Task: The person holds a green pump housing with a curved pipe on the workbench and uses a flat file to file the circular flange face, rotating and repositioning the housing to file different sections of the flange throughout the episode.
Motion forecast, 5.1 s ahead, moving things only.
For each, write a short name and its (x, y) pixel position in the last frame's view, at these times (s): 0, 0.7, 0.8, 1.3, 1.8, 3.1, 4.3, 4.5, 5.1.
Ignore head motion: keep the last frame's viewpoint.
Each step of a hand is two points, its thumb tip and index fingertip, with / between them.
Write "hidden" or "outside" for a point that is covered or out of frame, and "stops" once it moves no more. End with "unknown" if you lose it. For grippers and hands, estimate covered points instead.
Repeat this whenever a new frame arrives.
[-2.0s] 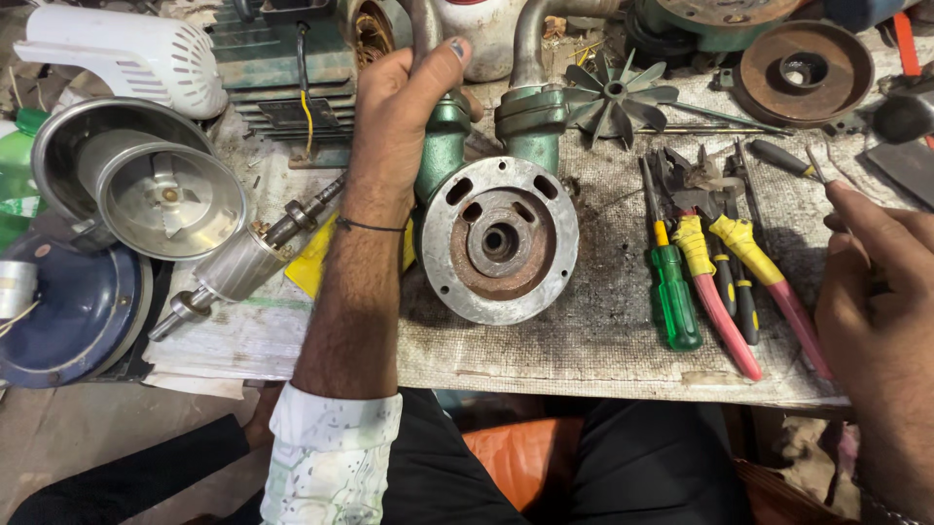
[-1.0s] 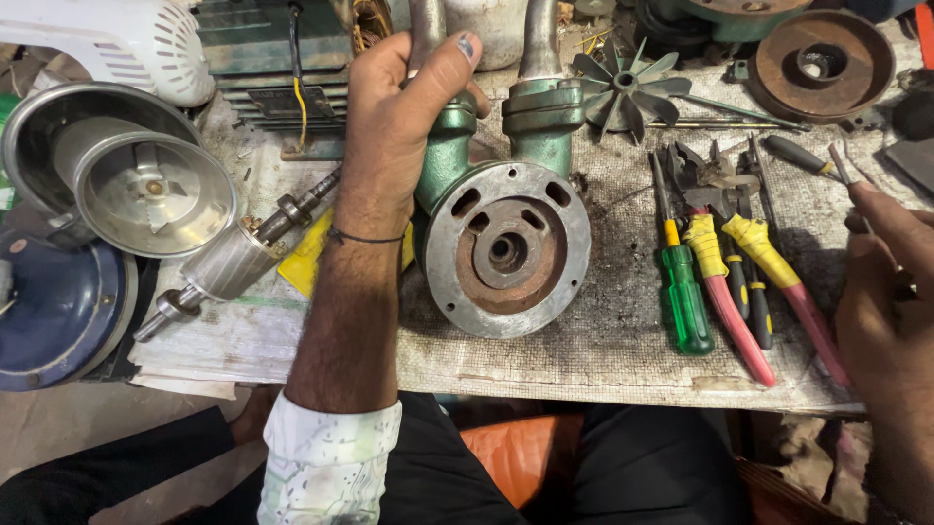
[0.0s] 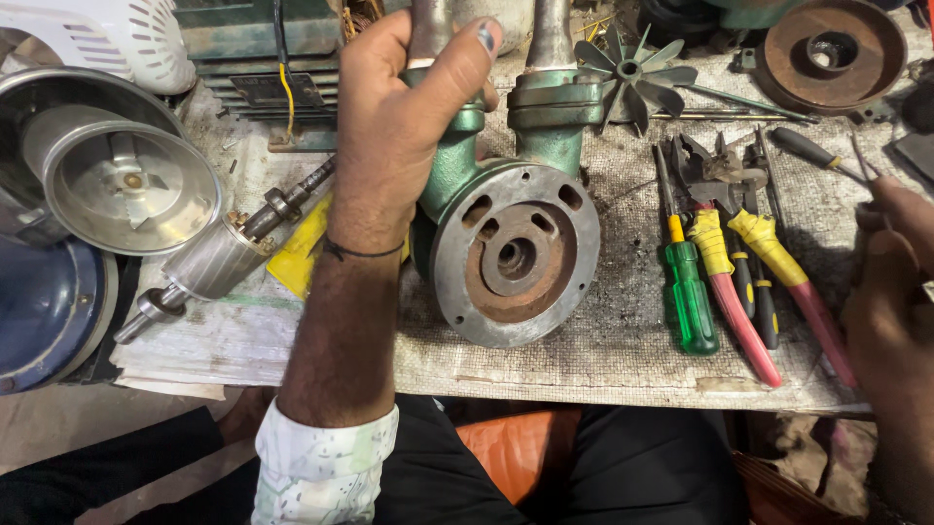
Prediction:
green pump housing with pipes: (511, 222) (596, 250) (592, 254) (591, 265) (596, 275) (593, 288) (604, 294) (606, 291) (602, 300)
small file with black and yellow handle: (864, 168) (615, 282) (605, 304) (595, 296) (581, 306) (595, 299) (652, 415) (581, 337) (575, 332)
left hand: (489, 35)/(481, 48) (776, 68)/outside (766, 91)/(663, 32) (758, 107)/(677, 28) (788, 132)/(712, 37) (792, 124)/(692, 53) (747, 164)/(650, 113) (744, 168)/(645, 119) (750, 163)/(649, 117)
right hand: (887, 244)/(883, 208) (664, 348)/(624, 277) (656, 361)/(616, 285) (658, 377)/(621, 299) (660, 387)/(613, 321) (665, 382)/(613, 293) (632, 409)/(589, 339) (621, 402)/(590, 333) (628, 411)/(616, 391)

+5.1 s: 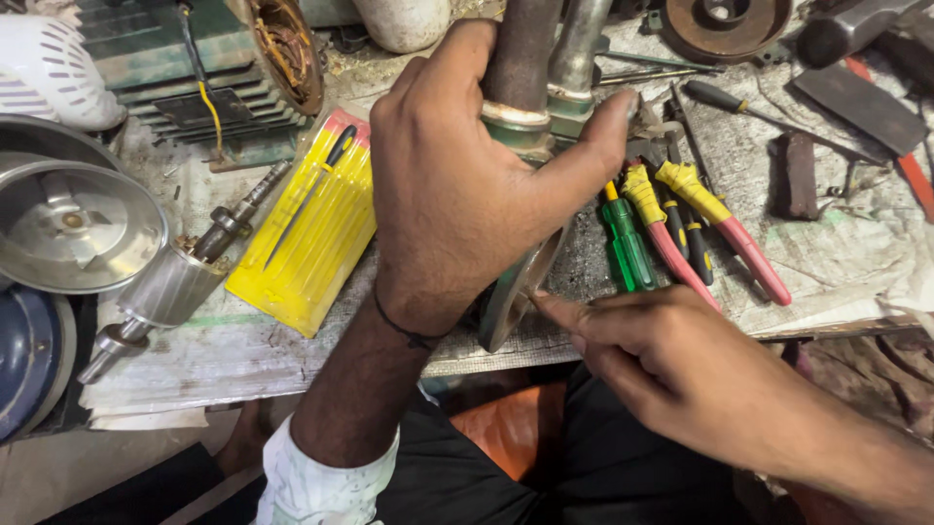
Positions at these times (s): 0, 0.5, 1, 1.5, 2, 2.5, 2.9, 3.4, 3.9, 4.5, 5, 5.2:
small file with black and yellow handle: (528, 295) hidden hidden hidden (535, 279) (598, 309) (574, 279) (576, 297) (577, 306) (571, 275) (789, 310) (682, 403)
left hand: (623, 103)/(530, 76) (626, 100)/(537, 72) (638, 90)/(549, 56) (637, 94)/(546, 55) (633, 92)/(561, 36) (630, 97)/(563, 42) (633, 96)/(561, 44) (621, 102)/(550, 51) (633, 96)/(557, 46) (637, 91)/(555, 44) (637, 93)/(546, 55) (632, 94)/(544, 58)
right hand: (586, 358)/(574, 342) (628, 341)/(561, 270) (655, 323)/(584, 281) (686, 341)/(590, 271) (634, 341)/(558, 269) (620, 337)/(551, 262) (661, 343)/(598, 278) (634, 345)/(581, 297) (628, 362)/(569, 309) (677, 325)/(620, 270) (709, 308)/(707, 262) (628, 341)/(624, 313)

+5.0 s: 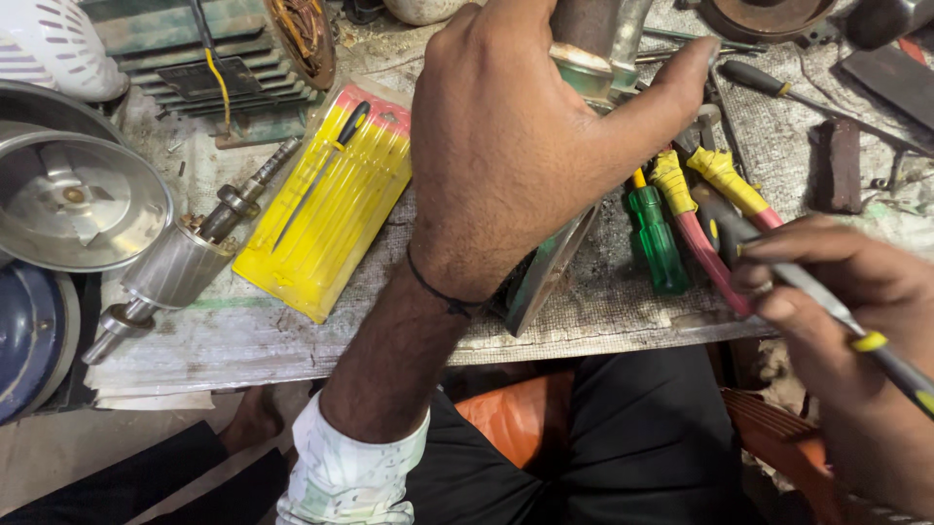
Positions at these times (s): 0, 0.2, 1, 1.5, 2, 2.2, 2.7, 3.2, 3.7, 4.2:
small file with black and yellow handle: (832, 306) (712, 399) (613, 393) (613, 394) (621, 400) (619, 402) (606, 399) (608, 380) (693, 369) (744, 346)
left hand: (699, 66)/(598, 22) (694, 68)/(596, 27) (701, 67)/(590, 37) (698, 70)/(593, 31) (695, 69)/(590, 37) (702, 62)/(591, 31) (697, 68)/(593, 33) (698, 66)/(595, 23) (703, 63)/(599, 22) (723, 131)/outside
right hand: (743, 302)/(744, 254) (655, 334)/(653, 305) (580, 353)/(592, 341) (573, 347)/(587, 341) (579, 343)/(590, 334) (576, 347)/(591, 341) (575, 344)/(587, 335) (578, 341)/(590, 332) (644, 338)/(645, 311) (807, 361)/(729, 273)

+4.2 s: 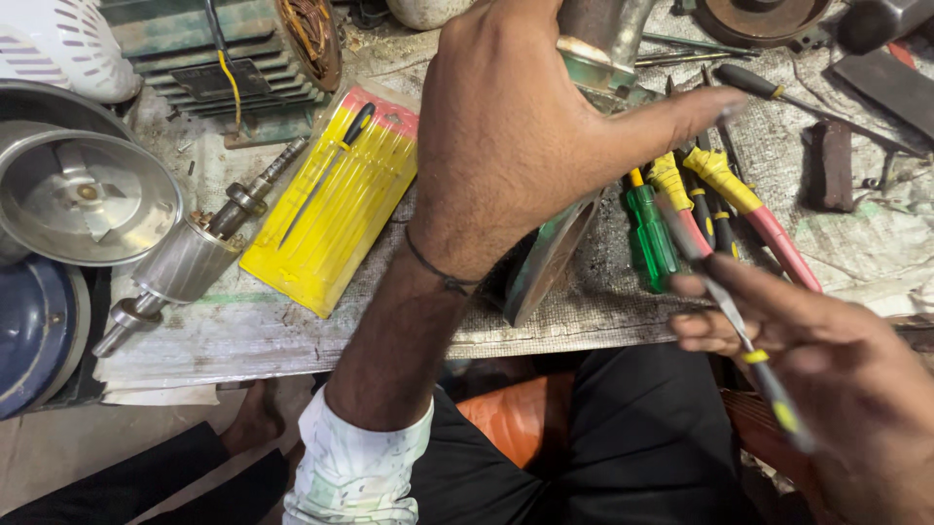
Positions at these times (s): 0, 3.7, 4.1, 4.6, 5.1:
green pump housing with pipes: (552, 233) (554, 214) stops
flat dark metal file blade: hidden (587, 231) (580, 240) (569, 259) (563, 269)
left hand: (716, 121)/outside (680, 26)/outside (677, 31)/outside stops
right hand: (803, 349)/(726, 265) (694, 323)/(615, 250) (688, 330)/(610, 245) (680, 345)/(611, 251) (686, 340)/(610, 250)

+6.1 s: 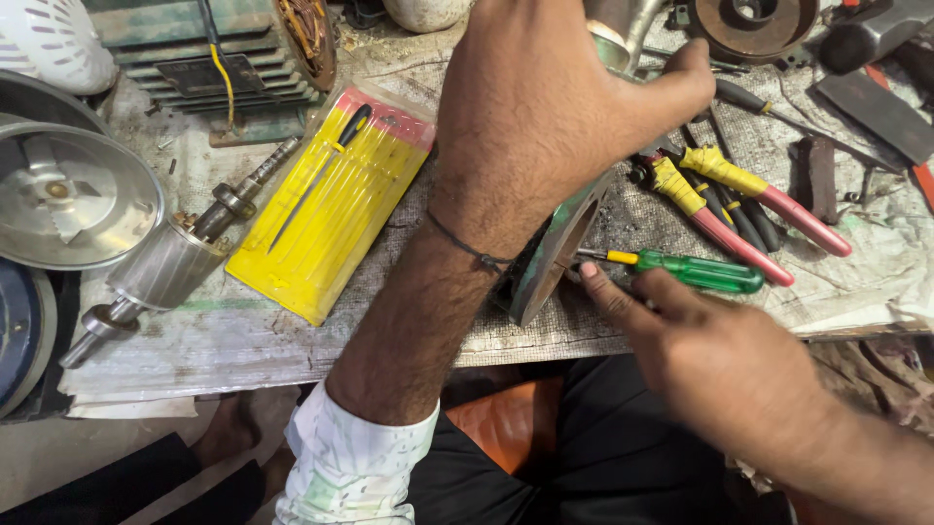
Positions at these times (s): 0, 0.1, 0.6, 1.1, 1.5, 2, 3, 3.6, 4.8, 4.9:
green pump housing with pipes: (558, 226) (556, 228) (560, 223) (562, 215) (565, 212) (575, 212) (568, 208) (570, 201) (510, 183) (510, 183)
flat dark metal file blade: (572, 268) (596, 230) (577, 252) (587, 217) (573, 256) (577, 250) (588, 217) (582, 244) (559, 212) (566, 214)
left hand: (698, 52)/outside (697, 54)/outside (702, 49)/outside (690, 43)/outside (681, 47)/outside (681, 48)/(617, 7) (670, 35)/outside (667, 34)/outside outside/(484, 6) outside/(479, 11)
right hand: (661, 321)/(604, 258) (674, 306)/(614, 248) (660, 293)/(605, 236) (654, 296)/(615, 232) (639, 311)/(594, 241) (637, 318)/(593, 241) (635, 302)/(602, 226) (632, 303)/(595, 237) (619, 294)/(580, 219) (618, 291)/(578, 221)

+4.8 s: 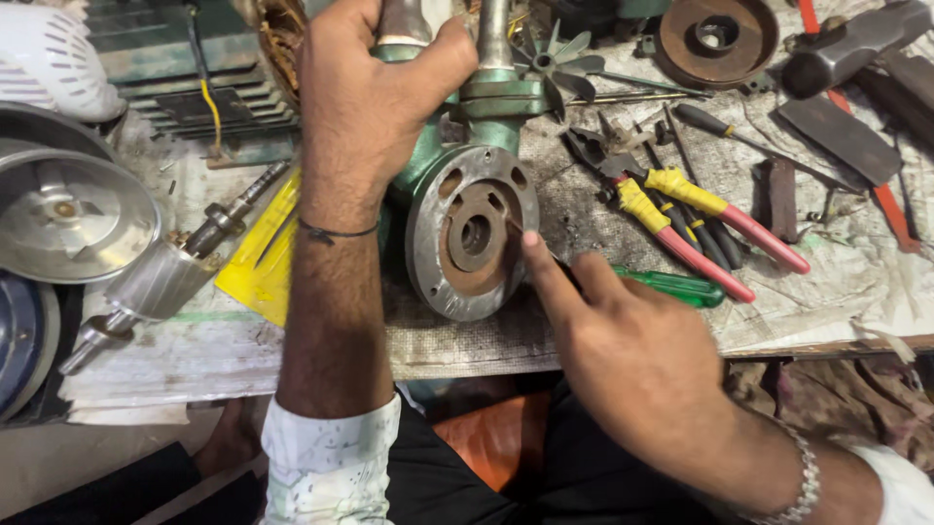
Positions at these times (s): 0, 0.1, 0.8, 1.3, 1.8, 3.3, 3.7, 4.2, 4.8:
green pump housing with pipes: (467, 204) (469, 204) (461, 198) (458, 202) (461, 206) (534, 14) (420, 93) (351, 204) (319, 109)
flat dark metal file blade: (520, 230) (526, 232) (511, 248) (617, 241) (693, 153) hidden (267, 33) (186, 217) (693, 195)
green-handled screwdriver: (664, 284) (664, 284) (664, 284) (664, 284) (786, 230) (835, 172) stops
left hand: (460, 28)/(436, 42) (461, 29)/(433, 47) (443, 27)/(410, 56) (438, 29)/(412, 49) (443, 35)/(409, 54) (431, 169)/(489, 123) (477, 224)/(545, 256) (387, 215)/(302, 99) (414, 233)/(230, 140)
right hand: (578, 310)/(538, 237) (578, 307)/(537, 239) (567, 309)/(527, 239) (616, 294)/(621, 246) (751, 244)/(768, 216) outside outside (305, 141)/(255, 74) (656, 225)/(703, 163)

